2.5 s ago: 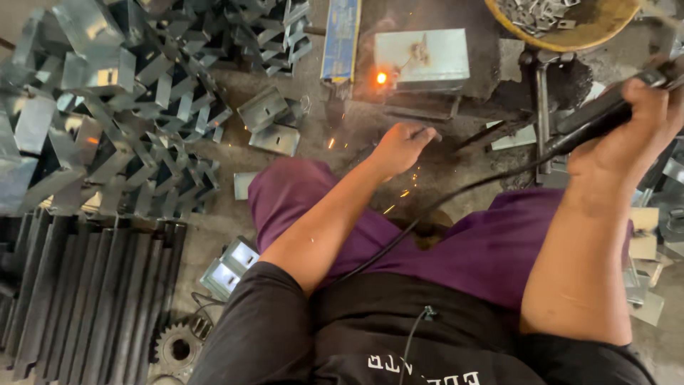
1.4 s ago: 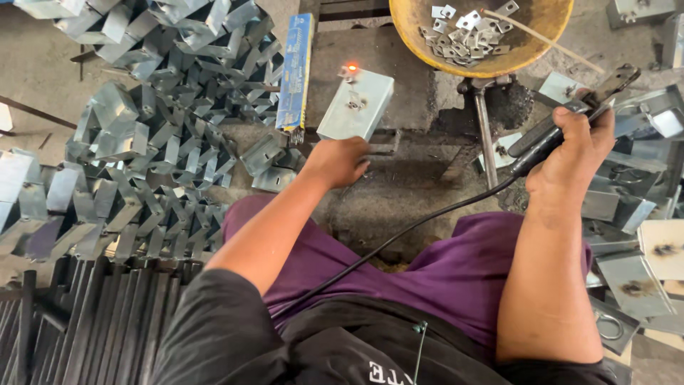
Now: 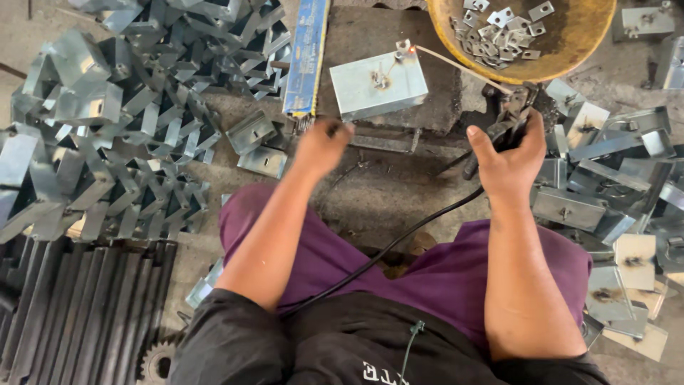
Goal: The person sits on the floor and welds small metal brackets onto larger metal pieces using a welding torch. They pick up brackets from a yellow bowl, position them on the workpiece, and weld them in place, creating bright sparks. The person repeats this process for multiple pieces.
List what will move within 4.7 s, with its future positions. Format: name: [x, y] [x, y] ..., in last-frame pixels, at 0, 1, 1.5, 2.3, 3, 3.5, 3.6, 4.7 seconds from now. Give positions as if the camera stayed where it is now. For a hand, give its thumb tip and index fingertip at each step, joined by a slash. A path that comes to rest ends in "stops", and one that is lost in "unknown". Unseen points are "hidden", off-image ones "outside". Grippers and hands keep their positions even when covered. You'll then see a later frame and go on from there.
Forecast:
black welding electrode holder with rod: [507, 126] [502, 132] [497, 144] [474, 146] [474, 147] [478, 146] [478, 146] [478, 140]
left hand: [349, 130]/[342, 133] [356, 114]/[359, 114] [351, 110]/[353, 120] [351, 110]/[352, 122] [350, 111]/[351, 119] [349, 111]/[354, 111] [350, 113]/[353, 114] [355, 104]/[355, 114]
right hand: [471, 127]/[506, 112] [465, 138]/[496, 120] [464, 162]/[511, 119] [440, 160]/[467, 134] [445, 163]/[465, 137] [449, 160]/[468, 142] [449, 160]/[466, 141] [441, 158]/[486, 115]

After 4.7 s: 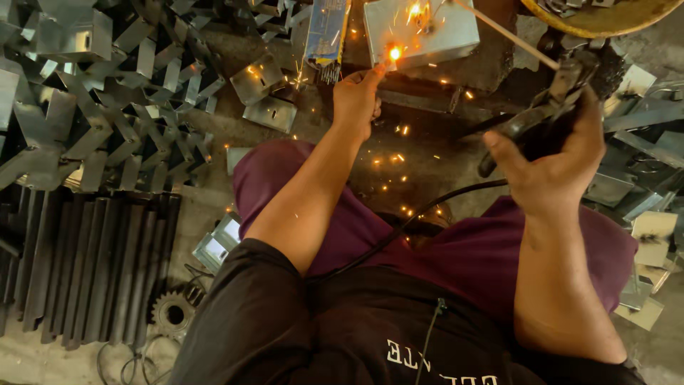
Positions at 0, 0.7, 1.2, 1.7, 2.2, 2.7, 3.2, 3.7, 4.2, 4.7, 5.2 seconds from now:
black welding electrode holder with rod: [541, 112] [354, 182] [345, 170] [346, 168] [353, 166] [442, 146] [607, 177] [613, 169] [611, 166] [599, 166] [594, 159]
galvanized metal box workpiece: [422, 30] [422, 30] [422, 30] [422, 30] [422, 30] [422, 30] [422, 30] [422, 30] [422, 30] [422, 30] [438, 47]
left hand: [381, 66]/[379, 77] [239, 36]/[243, 34] [241, 24]/[248, 23] [244, 22]/[255, 24] [242, 22]/[253, 21] [267, 39]/[262, 24] [370, 5]/outside outside/[358, 1] outside outside/[355, 4] [357, 11]/[359, 9]
right hand: [495, 132]/[553, 83] [347, 205]/[354, 148] [341, 193]/[343, 140] [339, 189]/[343, 137] [346, 191]/[349, 132] [395, 144]/[447, 102] [630, 172]/[629, 148] [628, 168]/[629, 148] [629, 163]/[632, 141] [620, 158]/[620, 140] [615, 153]/[615, 133]

